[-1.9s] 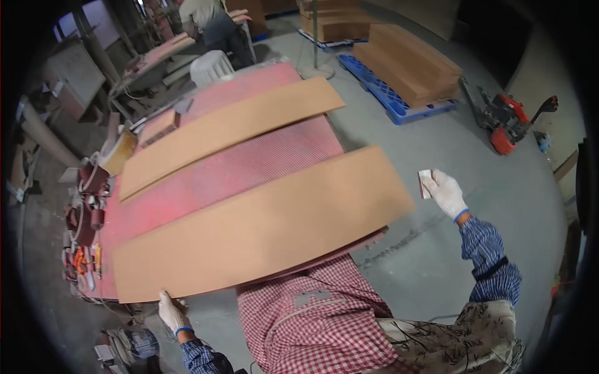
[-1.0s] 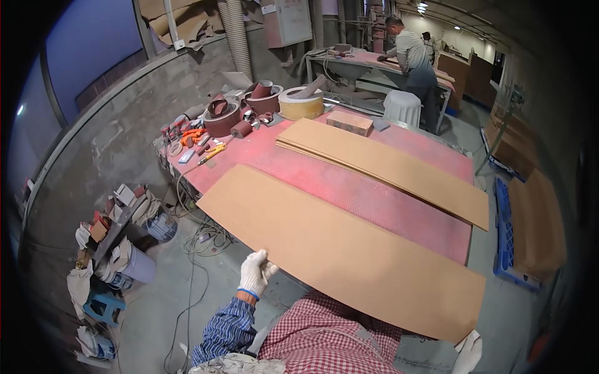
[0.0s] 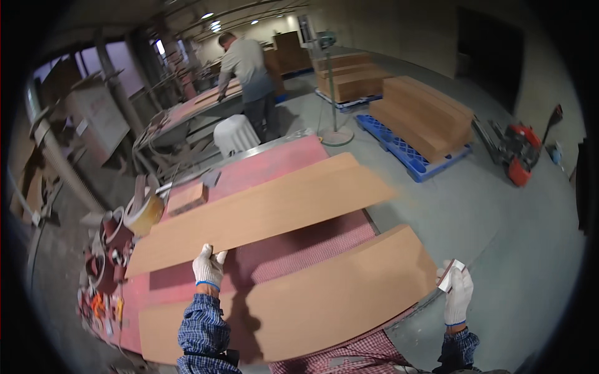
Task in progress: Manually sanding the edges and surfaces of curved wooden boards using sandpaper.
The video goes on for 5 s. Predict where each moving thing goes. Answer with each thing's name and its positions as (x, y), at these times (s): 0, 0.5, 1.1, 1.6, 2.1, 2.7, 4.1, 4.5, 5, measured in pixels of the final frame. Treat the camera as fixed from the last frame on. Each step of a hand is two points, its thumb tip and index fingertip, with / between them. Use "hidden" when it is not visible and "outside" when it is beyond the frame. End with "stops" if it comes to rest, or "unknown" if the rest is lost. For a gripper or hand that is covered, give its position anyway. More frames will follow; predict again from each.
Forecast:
long tan wooden board: (262, 213) (269, 210) (252, 207) stops
small folded sandpaper piece: (451, 276) (444, 279) (443, 274) (442, 273) (444, 261) stops
left hand: (206, 246)/(209, 240) (224, 241)/(227, 240) outside outside (130, 365)/(124, 347) outside outside outside outside
right hand: (458, 269)/(450, 264) (450, 272)/(443, 273) (449, 266)/(442, 264) (448, 266)/(442, 264) (447, 256)/(445, 250) (448, 256)/(450, 250) (446, 255)/(452, 243) stops

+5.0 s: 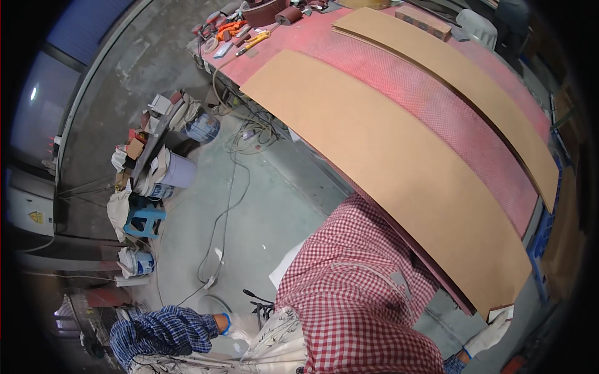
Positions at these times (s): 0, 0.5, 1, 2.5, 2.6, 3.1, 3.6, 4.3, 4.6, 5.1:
long tan wooden board: (412, 170) (412, 170) (412, 170) (412, 170) (412, 170) (412, 170) (412, 170) (421, 193) (419, 199) (412, 201)
small folded sandpaper piece: (501, 314) (499, 316) (497, 316) (485, 308) (484, 307) (485, 304) (488, 301) (510, 285) (520, 292) (516, 277)
left hand: (261, 348)/(265, 338) (258, 341)/(259, 337) (259, 351)/(260, 347) (297, 209)/(295, 206) (297, 204)/(295, 202) (299, 211)/(299, 208) (359, 257)/(364, 241) (472, 183)/(469, 178) (469, 183)/(469, 177) (465, 180)/(468, 175)
right hand: (507, 312)/(510, 312) (505, 313)/(506, 314) (504, 315)/(503, 312) (488, 309)/(486, 309) (487, 307)/(485, 307) (488, 305)/(486, 306) (491, 303)/(486, 303) (513, 286)/(509, 284) (520, 297)/(518, 301) (517, 286)/(517, 282)

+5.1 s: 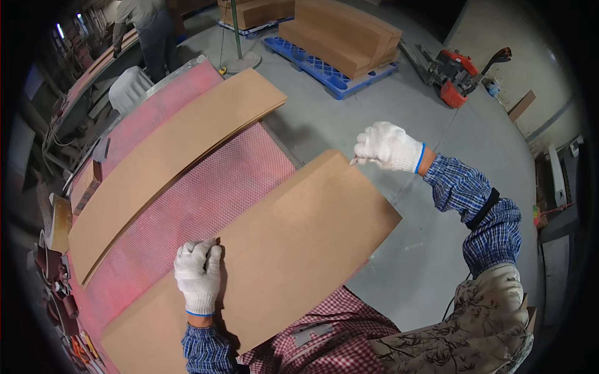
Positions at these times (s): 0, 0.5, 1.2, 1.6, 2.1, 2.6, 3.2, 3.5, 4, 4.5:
long tan wooden board: (253, 266) (252, 277) (246, 279) stops
small folded sandpaper piece: (357, 160) (327, 182) (272, 246) (363, 150) (359, 155) (321, 188) (279, 236) (240, 271) (194, 346) (183, 362)
left hand: (217, 251)/(213, 244) (217, 251)/(212, 244) outside (139, 369)/outside (138, 367)/outside (138, 369)/outside outside outside outside (346, 317)/(334, 371)
right hand: (369, 157)/(364, 158) (334, 183)/(339, 178) (289, 239)/(280, 236) (371, 153)/(371, 147) (370, 152)/(366, 152) (329, 188)/(332, 181) (295, 234)/(291, 227) (258, 270)/(254, 260) (198, 342)/(195, 329) (193, 362)/(182, 344)

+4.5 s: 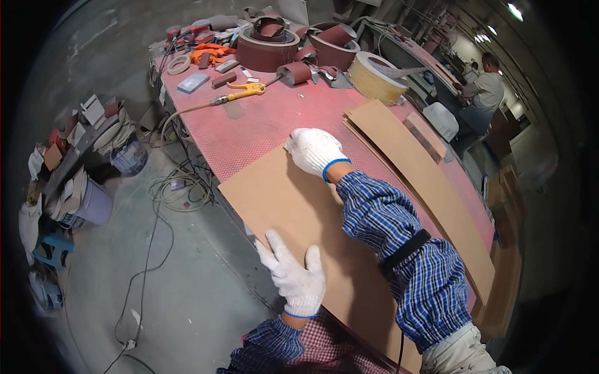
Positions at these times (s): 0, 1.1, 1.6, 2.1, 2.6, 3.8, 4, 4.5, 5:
small folded sandpaper piece: (289, 145) (376, 227) (400, 248) (425, 294) (415, 280) (332, 195) (309, 169) (262, 125) (238, 104)
left hand: (311, 250)/(265, 234) (238, 148)/(218, 140) (221, 127)/(207, 125) (218, 124)/(204, 122) (216, 122)/(203, 122) (225, 123)/(211, 119) (224, 125)/(207, 120) (228, 124)/(211, 119) (227, 119)/(210, 113)
right hand: (292, 150)/(298, 149) (380, 234)/(383, 231) (403, 254)/(401, 252) (427, 298)/(427, 297) (417, 286)/(420, 285) (336, 199)/(339, 198) (311, 172)/(315, 173) (262, 126)/(269, 129) (238, 103)/(243, 107)

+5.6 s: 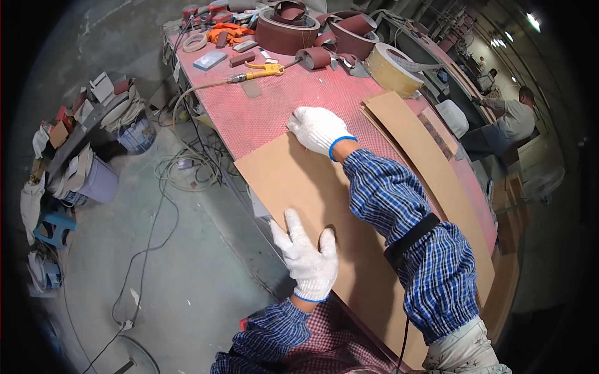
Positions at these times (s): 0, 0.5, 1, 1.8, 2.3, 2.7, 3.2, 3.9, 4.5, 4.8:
small folded sandpaper piece: (290, 125) (318, 162) (395, 268) (432, 310) (427, 316) (423, 309) (409, 285) (353, 200) (354, 178) (354, 165)
left hand: (327, 233)/(287, 213) (320, 229)/(283, 208) (307, 216)/(270, 198) (273, 169)/(244, 156) (256, 154)/(232, 143) (265, 164)/(240, 151) (284, 182)/(259, 167) (307, 193)/(274, 178) (314, 198)/(281, 180) (319, 201)/(286, 180)
right hand: (292, 125)/(298, 125) (320, 166)/(328, 164) (397, 276)/(402, 272) (432, 315)/(432, 312) (428, 321)/(430, 319) (424, 314)/(425, 312) (411, 293)/(411, 289) (358, 204)/(362, 203) (315, 150)/(313, 150) (295, 125)/(293, 124)

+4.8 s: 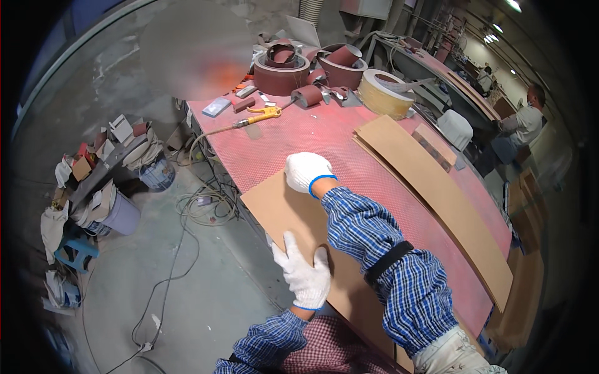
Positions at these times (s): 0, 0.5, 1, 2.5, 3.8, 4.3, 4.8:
small folded sandpaper piece: (355, 216) (352, 194) (432, 348) (415, 344) (274, 209) (281, 197) (284, 201)
left hand: (320, 252)/(285, 234) (316, 253)/(284, 236) (295, 222)/(270, 206) (342, 304)/(363, 287) (270, 210)/(263, 207) (275, 199)/(281, 189) (278, 204)/(285, 195)
right hand: (295, 174)/(296, 171) (355, 198)/(359, 201) (438, 345)/(436, 347) (416, 342)/(413, 344) (306, 335)/(308, 330) (323, 304)/(326, 318) (329, 296)/(324, 307)

